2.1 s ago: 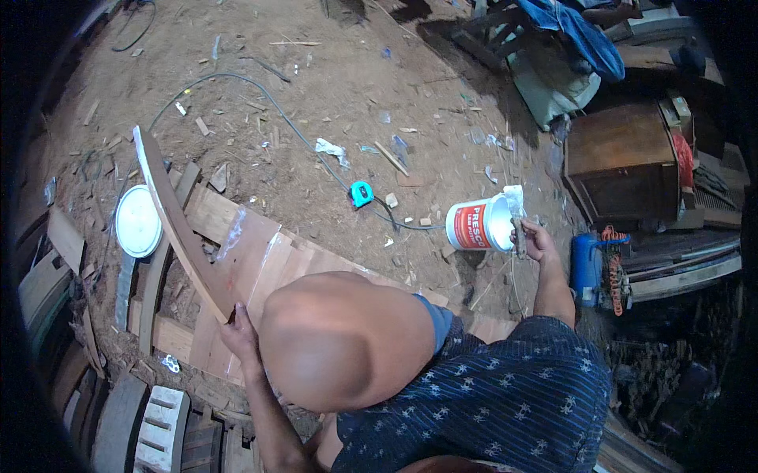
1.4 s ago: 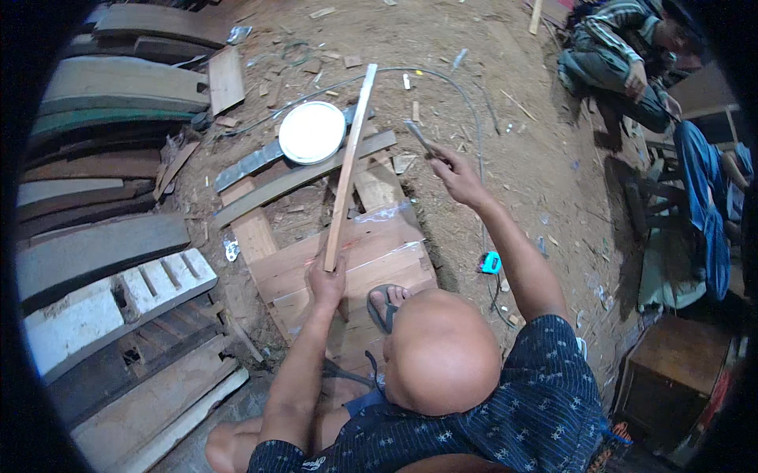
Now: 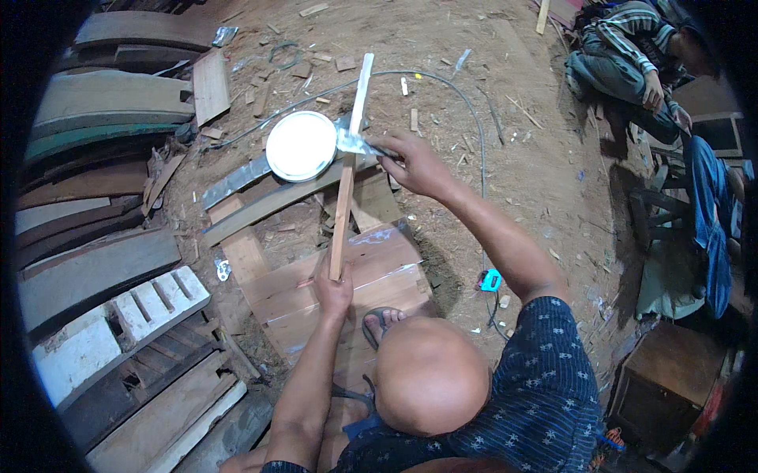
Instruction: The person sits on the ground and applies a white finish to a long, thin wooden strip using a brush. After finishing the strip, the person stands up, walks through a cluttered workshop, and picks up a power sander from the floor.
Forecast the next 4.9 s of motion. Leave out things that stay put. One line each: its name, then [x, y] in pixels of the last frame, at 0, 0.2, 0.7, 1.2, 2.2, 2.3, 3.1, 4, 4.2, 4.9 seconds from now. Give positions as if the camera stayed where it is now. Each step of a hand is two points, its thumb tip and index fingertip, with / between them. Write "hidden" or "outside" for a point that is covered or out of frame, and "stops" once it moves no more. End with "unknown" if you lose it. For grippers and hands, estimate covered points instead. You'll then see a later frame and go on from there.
curved wooden plank: [349, 166] [352, 165] [357, 165] [349, 161] [348, 163] [350, 162] [332, 167] [337, 169] [336, 168] [350, 165]
putty knife with dark handle: [364, 147] [371, 153] [383, 86] [366, 175] [370, 208] [385, 221] [549, 378] [565, 385] [575, 358] [368, 182]
left hand: [348, 263]/[338, 251] [351, 263]/[340, 250] [353, 258]/[342, 245] [346, 261]/[338, 255] [339, 259]/[330, 253] [340, 258]/[331, 254] [332, 255]/[324, 252] [333, 257]/[332, 252] [333, 254]/[333, 253] [353, 257]/[343, 250]
right hand: [384, 160]/[370, 142] [389, 169]/[376, 151] [398, 98]/[386, 85] [384, 193]/[371, 173] [389, 228]/[377, 208] [400, 236]/[389, 216] [543, 377]/[546, 377] [569, 388]/[563, 383] [578, 364]/[573, 357] [388, 202]/[374, 179]

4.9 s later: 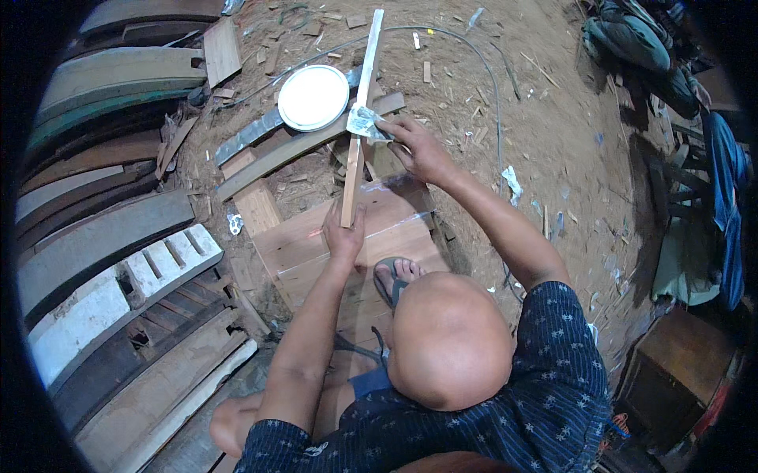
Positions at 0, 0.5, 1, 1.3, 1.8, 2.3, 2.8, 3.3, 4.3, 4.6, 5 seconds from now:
curved wooden plank: [359, 116] [360, 119] [360, 128] [360, 125] [366, 117] [369, 119] [367, 123] [369, 125] [371, 126] [369, 144] [368, 145]
putty knife with dark handle: [375, 128] [381, 98] [370, 154] [381, 186] [374, 186] [378, 164] [385, 231] [380, 222] [371, 224] [385, 84] [406, 125]
left hand: [363, 207]/[353, 201] [361, 208]/[351, 197] [361, 209]/[348, 193] [359, 210]/[346, 192] [363, 209]/[349, 186] [367, 211]/[352, 183] [364, 219]/[348, 184] [371, 215]/[352, 182] [365, 222]/[350, 192] [354, 236]/[343, 209] [352, 239]/[341, 213]
right hand: [396, 148]/[382, 125] [402, 114]/[390, 97] [395, 170]/[378, 155] [403, 187]/[381, 173] [400, 191]/[380, 180] [407, 181]/[385, 166] [405, 227]/[383, 219] [404, 229]/[380, 218] [395, 225]/[375, 211] [400, 106]/[390, 82] [425, 136]/[410, 117]

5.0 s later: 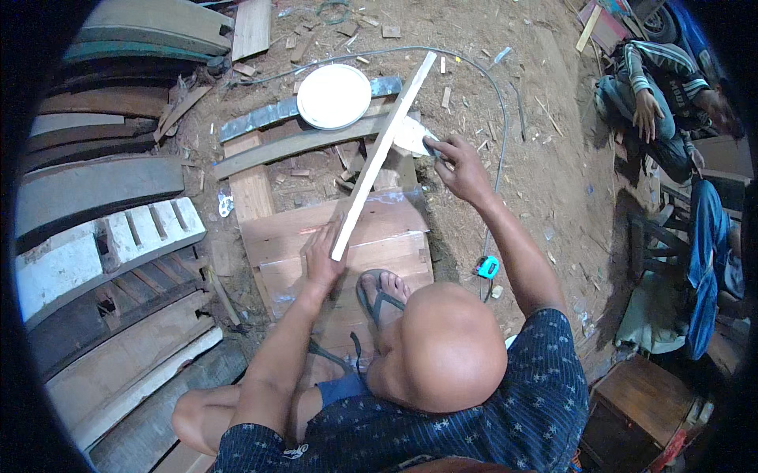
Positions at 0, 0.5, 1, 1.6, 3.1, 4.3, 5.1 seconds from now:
curved wooden plank: [379, 154] [375, 152] [375, 151] [375, 151] [394, 161] [389, 154] [386, 157]
putty knife with dark handle: [423, 143] [398, 156] [390, 191] [439, 121] [456, 73] [455, 131] [435, 148]
left hand: [343, 242]/[339, 214] [341, 240]/[338, 216] [340, 241]/[336, 218] [342, 241]/[338, 217] [354, 247]/[353, 221] [349, 247]/[345, 217] [347, 246]/[342, 215]
right hand: [438, 158]/[428, 137] [424, 167]/[408, 146] [411, 196]/[399, 178] [451, 141]/[445, 122] [475, 80]/[472, 77] [465, 153]/[458, 132] [447, 158]/[440, 138]

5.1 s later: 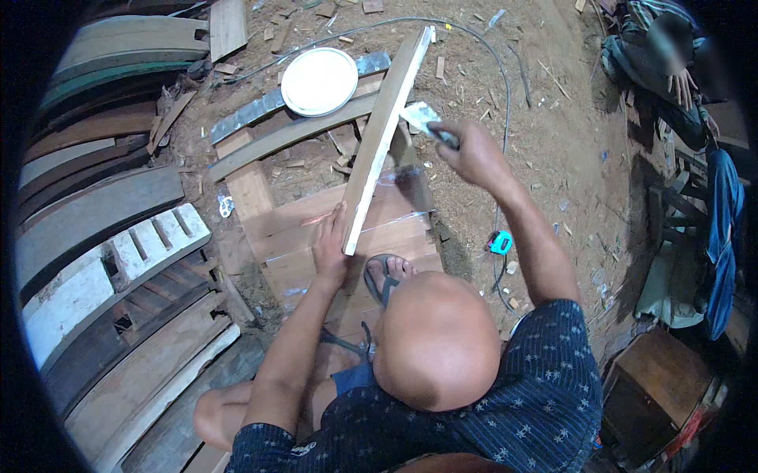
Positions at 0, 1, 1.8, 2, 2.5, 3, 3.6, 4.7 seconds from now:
curved wooden plank: [380, 137] [383, 137] [382, 132] [377, 133] [372, 137] [368, 135] [363, 126] [373, 131]
putty knife with dark handle: [429, 124] [457, 40] [406, 156] [391, 190] [405, 184] [393, 188] [431, 88] [388, 170]
right hand: [442, 133]/[434, 113] [451, 65]/[454, 61] [410, 182]/[407, 164] [404, 216]/[399, 193] [413, 207]/[407, 179] [409, 204]/[397, 179] [440, 123]/[429, 112] [398, 195]/[392, 163]

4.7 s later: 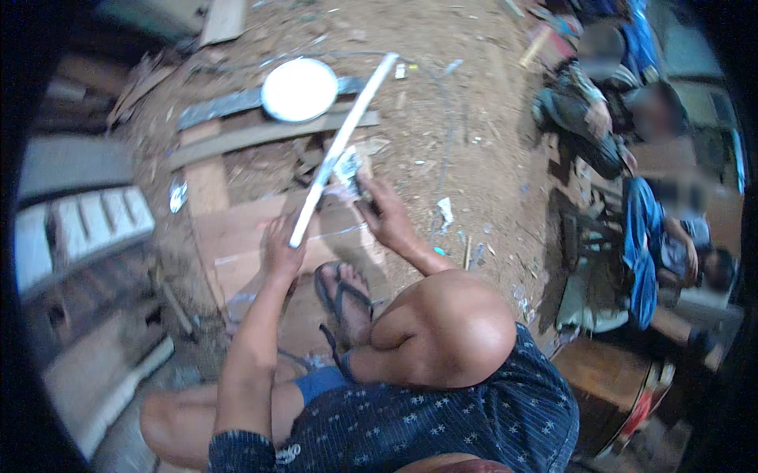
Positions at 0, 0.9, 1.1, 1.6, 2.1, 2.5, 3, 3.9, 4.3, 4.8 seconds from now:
curved wooden plank: [336, 148] [340, 149] [338, 149] [329, 145] [322, 163] [312, 171] [295, 157] [280, 168] [272, 165] [275, 171]
putty knife with dark handle: [354, 181] [335, 206] [320, 228] outside outside [396, 80] [397, 103] [386, 138] [385, 132] [379, 141]
left hand: [303, 230]/[299, 209] [309, 235]/[303, 204] [306, 241]/[297, 209] [273, 228]/[273, 206] [257, 237]/[261, 208] [235, 241]/[246, 210] [206, 209]/[199, 182] [192, 177]/[196, 168] [185, 182]/[184, 172] [194, 181]/[194, 173]
right hand: [359, 204]/[359, 174] [357, 221]/[340, 201] [345, 238]/[323, 227] outside outside [382, 93]/[396, 98] [383, 123]/[391, 120] [373, 159]/[379, 168] [364, 152]/[374, 154] [372, 163]/[383, 164]

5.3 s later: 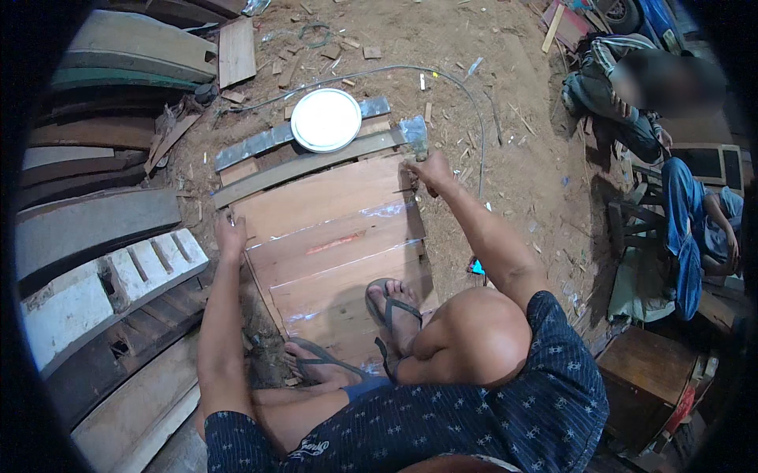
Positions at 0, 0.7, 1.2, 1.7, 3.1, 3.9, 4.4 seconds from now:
putty knife with dark handle: [418, 143] [395, 151] [401, 147] [402, 149] [406, 145] [410, 204] [328, 223]
left hand: [238, 217]/[232, 211] [308, 199]/[297, 180] [317, 197]/[305, 178] [316, 195]/[304, 178] [287, 211]/[279, 184] [471, 397]/[454, 368] [475, 403]/[457, 373]
right hand: [404, 166]/[416, 162] [392, 167]/[397, 154] [399, 164]/[407, 153] [399, 166]/[407, 155] [406, 166]/[413, 145] [418, 212]/[420, 192] [335, 231]/[343, 218]

